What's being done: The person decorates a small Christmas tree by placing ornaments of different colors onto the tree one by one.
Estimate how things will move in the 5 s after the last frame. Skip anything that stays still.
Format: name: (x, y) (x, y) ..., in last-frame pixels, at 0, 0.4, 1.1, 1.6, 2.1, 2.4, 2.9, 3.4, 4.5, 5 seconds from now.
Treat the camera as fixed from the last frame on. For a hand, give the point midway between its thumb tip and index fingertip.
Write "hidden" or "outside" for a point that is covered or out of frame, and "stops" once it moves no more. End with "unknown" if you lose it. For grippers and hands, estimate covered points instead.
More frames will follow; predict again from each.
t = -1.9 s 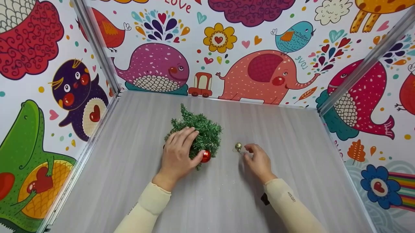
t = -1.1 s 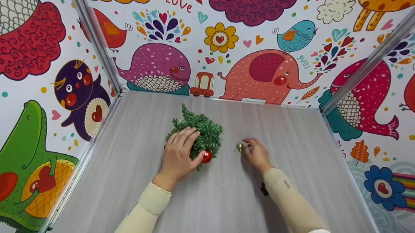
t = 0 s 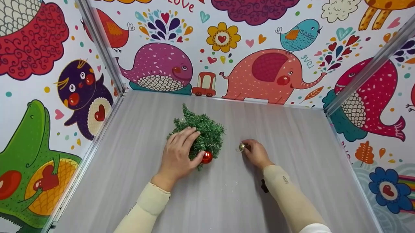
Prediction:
left hand: (201, 144) (200, 144) (197, 144) (187, 143) (183, 144) (179, 142) (175, 139) (173, 138) (175, 138) (180, 137)

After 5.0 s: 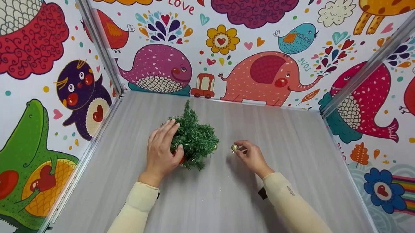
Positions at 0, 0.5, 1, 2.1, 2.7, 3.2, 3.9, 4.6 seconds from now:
small gold ornament: (234, 148) (226, 150) (221, 153) (208, 157) (207, 157) (206, 160) (202, 164) (200, 166)
left hand: (179, 137) (182, 138) (187, 141) (201, 159) (200, 159) (197, 162) stops
right hand: (234, 150) (227, 153) (221, 156) (210, 160) (208, 161) (208, 163) (204, 166) (200, 168)

